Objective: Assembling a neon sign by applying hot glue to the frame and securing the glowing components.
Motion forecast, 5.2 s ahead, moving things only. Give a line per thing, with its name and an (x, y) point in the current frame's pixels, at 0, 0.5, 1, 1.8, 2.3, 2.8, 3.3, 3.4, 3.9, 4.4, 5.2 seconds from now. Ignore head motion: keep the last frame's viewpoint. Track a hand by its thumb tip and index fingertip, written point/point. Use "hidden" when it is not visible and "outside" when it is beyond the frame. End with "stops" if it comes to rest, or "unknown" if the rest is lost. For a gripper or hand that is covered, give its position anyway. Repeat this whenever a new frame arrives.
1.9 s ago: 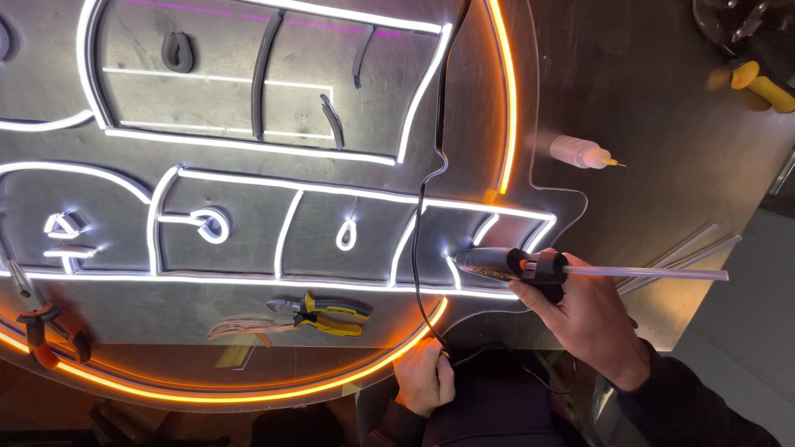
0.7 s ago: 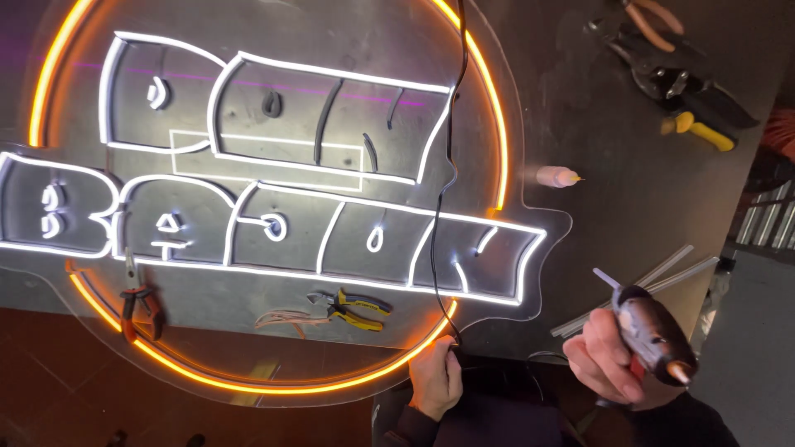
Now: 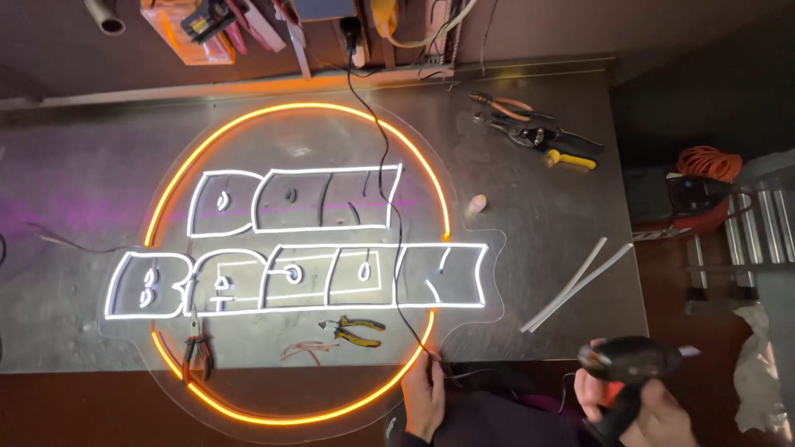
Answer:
black hot glue gun: (625, 365) (490, 320) (448, 303) (441, 297) (441, 294) (452, 295) (455, 292) (458, 294) (473, 289) (476, 286) (482, 290)
black power cord: (395, 211) (366, 215) (377, 226) (381, 230) (381, 230) (380, 230) (377, 228) (377, 228) (371, 223) (359, 222) (359, 221)
left hand: (435, 362)/(437, 357) (366, 359)/(373, 358) (363, 361)/(371, 362) (364, 362)/(373, 364) (364, 358)/(374, 363) (363, 358)/(373, 362) (361, 358)/(371, 362) stops
right hand: (658, 382)/(595, 348) (484, 333)/(488, 306) (439, 315)/(454, 287) (441, 316)/(445, 277) (432, 310)/(440, 280) (440, 307)/(460, 286) (445, 303)/(462, 283) (449, 304)/(465, 286) (467, 296)/(474, 288) (473, 293)/(478, 287) (476, 297)/(477, 293)

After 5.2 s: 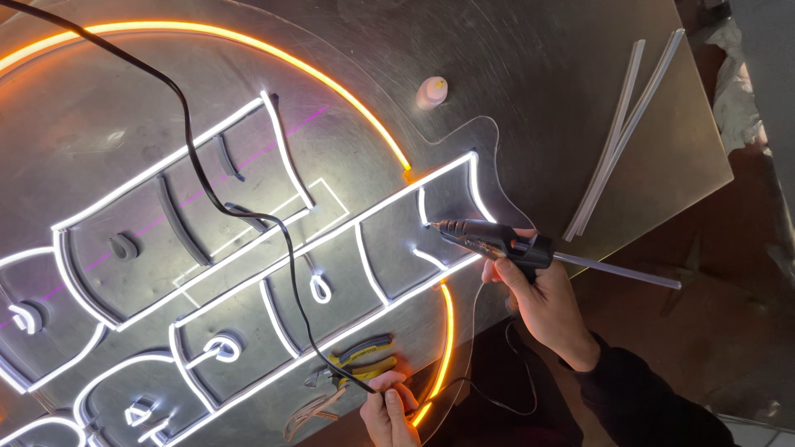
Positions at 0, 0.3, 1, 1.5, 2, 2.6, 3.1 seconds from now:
right hand: (500, 259)/(493, 246) (496, 260)/(488, 248) (491, 260)/(483, 250) (492, 264)/(485, 248) (488, 268)/(476, 258) (488, 265)/(476, 258) (489, 263)/(484, 243)

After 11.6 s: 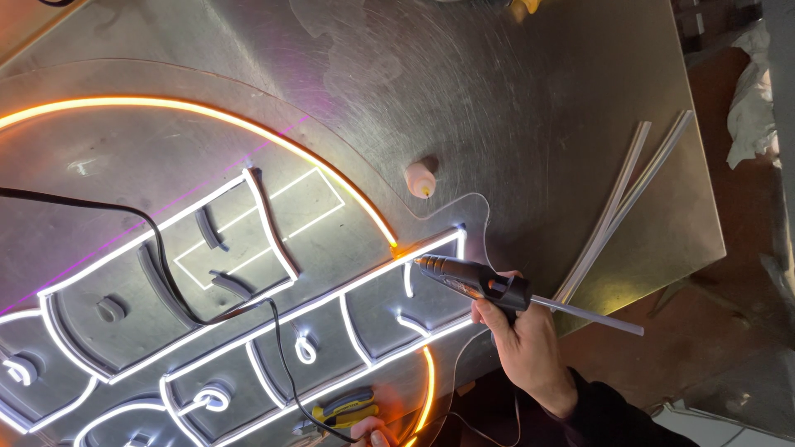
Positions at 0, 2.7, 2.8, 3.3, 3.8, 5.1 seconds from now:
black hot glue gun: (479, 282) (486, 298) (488, 297) (466, 293) (451, 295) (461, 289)
black power cord: hidden (297, 287) (304, 282) (342, 259) (332, 263) (336, 258)
right hand: (481, 301)/(477, 304) (489, 325)/(494, 302) (488, 321)/(493, 303) (463, 314)/(472, 301) (447, 317)/(459, 312) (457, 316)/(473, 308)

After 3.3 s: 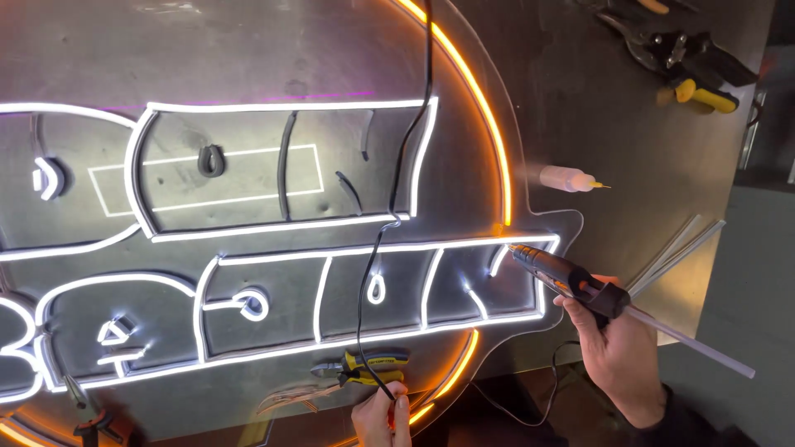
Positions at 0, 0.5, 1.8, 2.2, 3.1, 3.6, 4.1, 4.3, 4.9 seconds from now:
black hot glue gun: (574, 281) (560, 278) (562, 278) (709, 296) (591, 272) (578, 266) stops
black power cord: (393, 223) (395, 220) (398, 218) (402, 207) (362, 218) (368, 217) stops
right hand: (570, 297)/(571, 291) (555, 296)/(552, 298) (557, 299)/(558, 300) (754, 292)/(696, 304) (585, 298)/(602, 252) (573, 292)/(585, 248) stops

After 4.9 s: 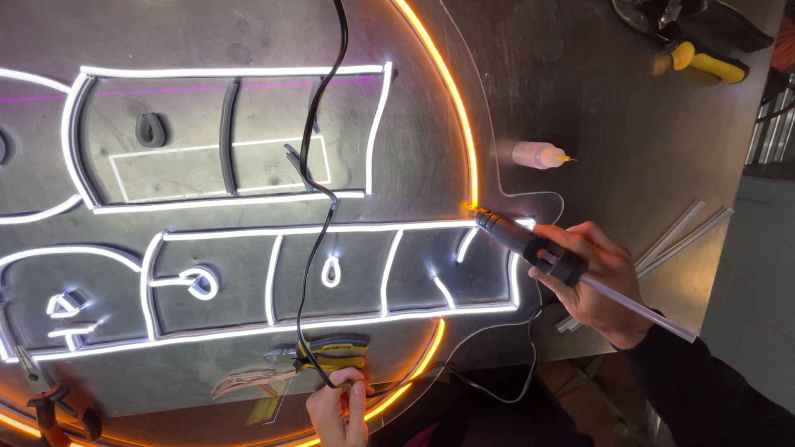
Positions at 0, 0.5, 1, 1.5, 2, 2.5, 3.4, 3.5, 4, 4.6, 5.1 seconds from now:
black hot glue gun: (532, 246) (534, 243) (530, 234) (498, 199) (478, 187) (481, 183) (478, 185) (472, 190) (469, 190) (462, 183) (452, 183)
black power cord: (333, 199) (338, 198) (344, 199) (363, 205) (398, 208) (403, 210) (400, 211) stops
right hand: (527, 273)/(540, 228) (531, 265)/(542, 226) (537, 261)/(541, 227) (502, 218)/(504, 190) (473, 204)/(508, 196) (475, 204)/(527, 203) (472, 208)/(507, 198) (464, 210)/(494, 193) (465, 209)/(479, 168) (449, 201)/(468, 165) (441, 199)/(448, 156)

